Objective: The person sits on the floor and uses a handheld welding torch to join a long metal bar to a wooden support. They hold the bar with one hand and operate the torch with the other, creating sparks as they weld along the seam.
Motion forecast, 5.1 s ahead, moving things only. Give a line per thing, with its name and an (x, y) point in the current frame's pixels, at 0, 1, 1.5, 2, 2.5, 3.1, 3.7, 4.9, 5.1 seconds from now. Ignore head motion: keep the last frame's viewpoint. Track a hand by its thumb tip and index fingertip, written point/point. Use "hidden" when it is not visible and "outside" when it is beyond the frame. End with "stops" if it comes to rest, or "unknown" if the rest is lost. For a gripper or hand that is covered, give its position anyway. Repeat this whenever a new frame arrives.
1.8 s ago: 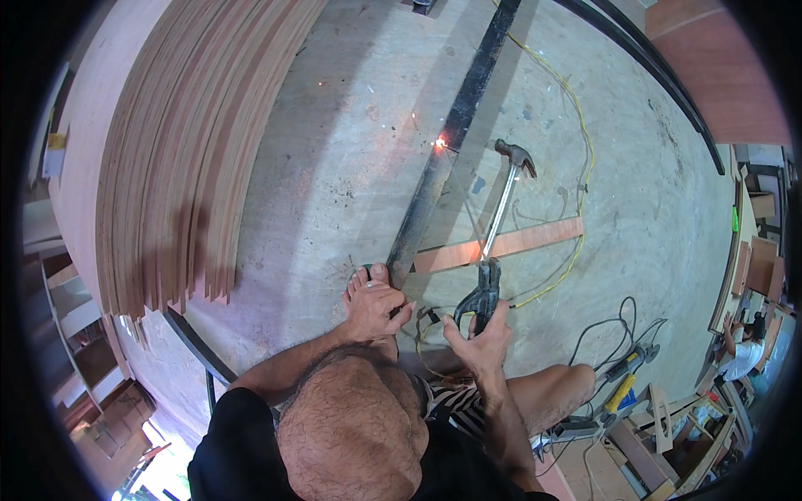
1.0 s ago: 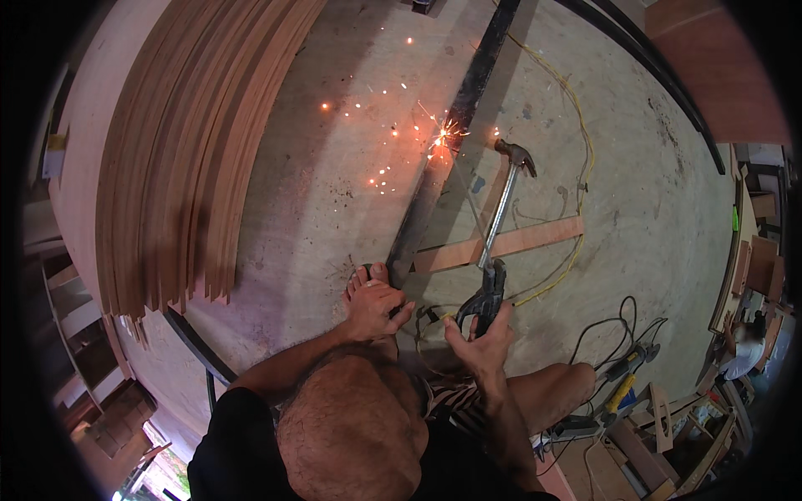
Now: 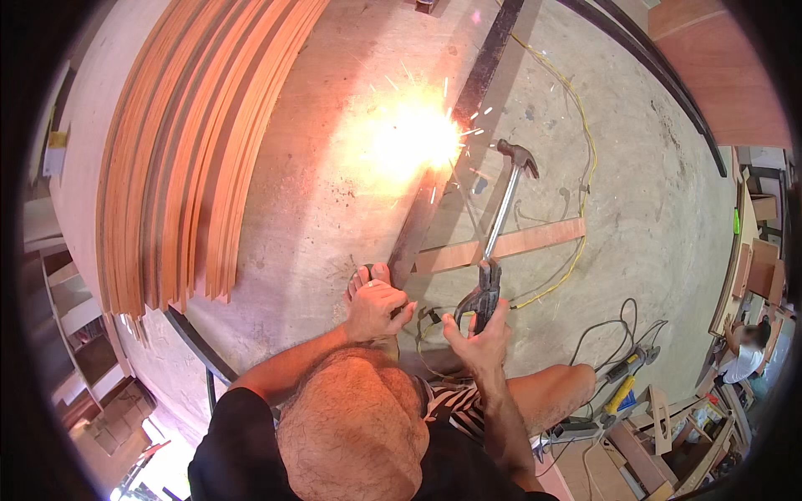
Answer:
black welding electrode holder with rod: (484, 298) (485, 299) (484, 297) (492, 301) (492, 304) (490, 303) (508, 306) (490, 309) (493, 307)
right hand: (445, 316)/(482, 307) (446, 317)/(482, 306) (447, 318)/(483, 307) (453, 320)/(487, 311) (453, 322)/(488, 315) (453, 322)/(487, 315) (481, 316)/(493, 308) (456, 326)/(490, 320) (456, 325)/(490, 318)

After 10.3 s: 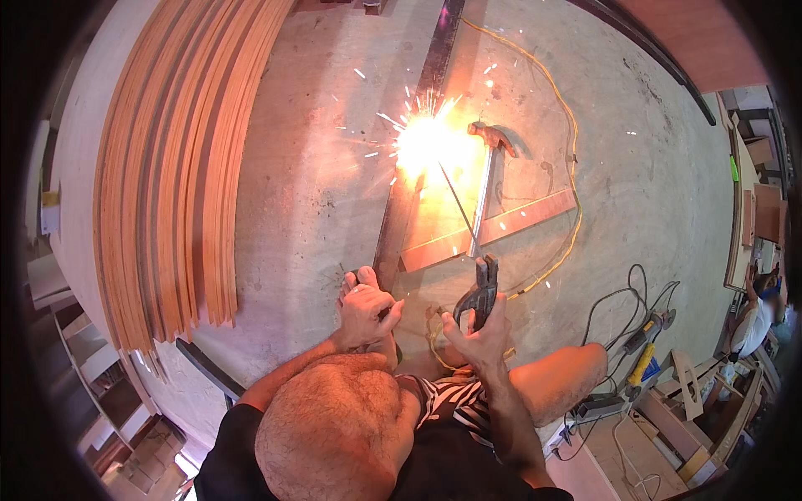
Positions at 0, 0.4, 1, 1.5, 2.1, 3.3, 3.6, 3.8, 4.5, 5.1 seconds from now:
black welding electrode holder with rod: (482, 293) (480, 291) (479, 292) (479, 290) (480, 290) (482, 291) (480, 292) (493, 292) (523, 289) (539, 298)
left hand: (399, 303)/(389, 308) (398, 303)/(387, 308) (398, 303)/(388, 308) (399, 304)/(389, 308) (398, 302)/(388, 308) (399, 303)/(390, 309) (399, 305)/(389, 310) (401, 305)/(391, 310) (413, 309)/(404, 309) (436, 200)/(438, 191)
right hand: (444, 314)/(478, 302) (444, 315)/(479, 305) (444, 314)/(478, 304) (444, 315)/(476, 302) (444, 313)/(479, 303) (445, 314)/(480, 305) (443, 315)/(480, 305) (454, 310)/(489, 303) (480, 295)/(513, 300) (495, 299)/(524, 304)

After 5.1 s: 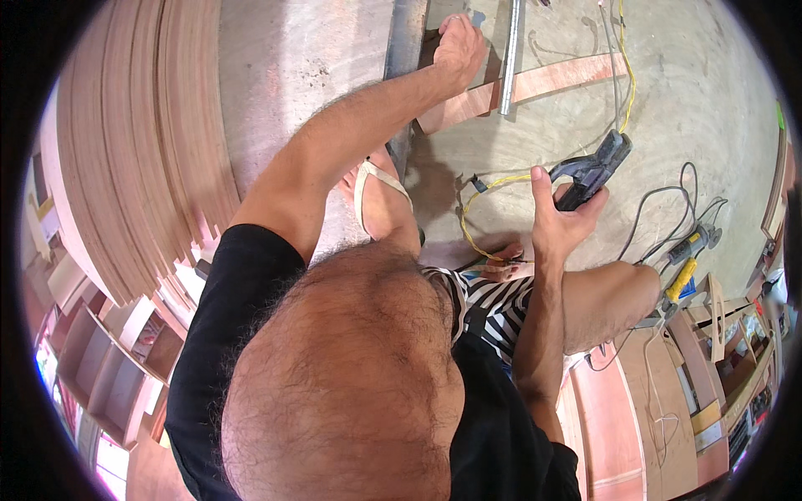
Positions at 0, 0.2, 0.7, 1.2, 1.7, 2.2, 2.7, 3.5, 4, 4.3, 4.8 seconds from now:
black welding electrode holder with rod: (593, 172) (592, 171) (591, 167) (590, 164) (585, 163) (583, 160) (570, 170) (527, 163) (525, 168) (558, 167) (577, 166)
claw hammer with steel handle: (511, 48) (511, 48) (511, 48) (511, 48) (511, 48) (511, 48) (511, 48) (511, 48) (511, 48) (511, 48) (514, 29)
left hand: (454, 53)/(455, 42) (453, 49)/(454, 35) (475, 49)/(473, 42) outside outside outside (393, 37)/(384, 25) (419, 190)/(402, 192) (420, 190)/(407, 194) (440, 181)/(430, 178) (498, 54)/(507, 50)
right hand: (537, 168)/(573, 178) (536, 168)/(571, 178) (535, 163)/(571, 173) (533, 162)/(569, 172) (528, 162)/(565, 171) (527, 162)/(563, 171) (512, 180)/(554, 175) (479, 187)/(522, 173) (480, 194)/(520, 178) (509, 180)/(548, 174) (529, 169)/(567, 173)

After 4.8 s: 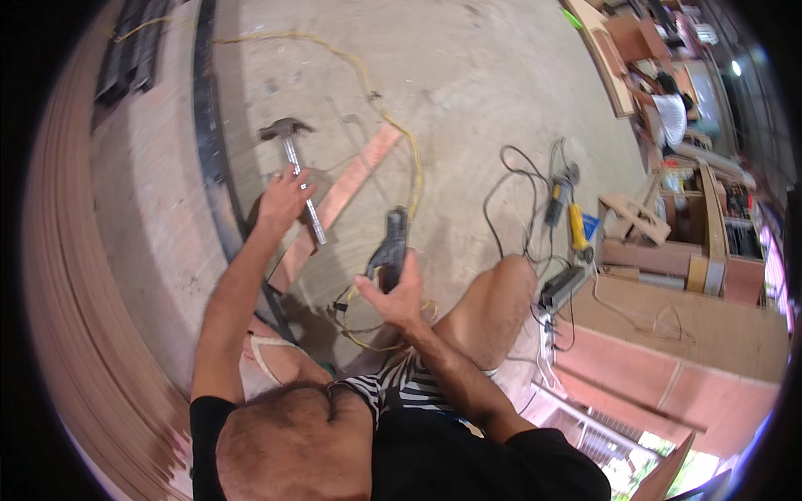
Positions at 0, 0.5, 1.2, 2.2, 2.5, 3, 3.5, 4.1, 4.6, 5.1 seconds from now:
black welding electrode holder with rod: (392, 249) (449, 243) (418, 240) (414, 240) (412, 240) (408, 240) (374, 265) (366, 269) (331, 265) (329, 264)
claw hammer with steel handle: (298, 179) (300, 153) (285, 251) (280, 243) (279, 241) (281, 248) (316, 281) (325, 280) (310, 289) (310, 289)
left hand: (307, 197)/(313, 190) (299, 158)/(300, 152) (250, 219)/(274, 221) (248, 212)/(272, 215) (247, 210)/(271, 213) (257, 221)/(281, 222) (317, 256)/(321, 266) (335, 282)/(332, 277) (313, 321)/(302, 330) (313, 323)/(301, 334)
right hand: (358, 278)/(390, 259) (422, 242)/(437, 236) (389, 253)/(413, 228) (385, 254)/(407, 232) (383, 255)/(405, 233) (378, 262)/(402, 235) (354, 304)/(375, 270) (348, 312)/(370, 279) (318, 308)/(338, 275) (317, 308)/(338, 274)

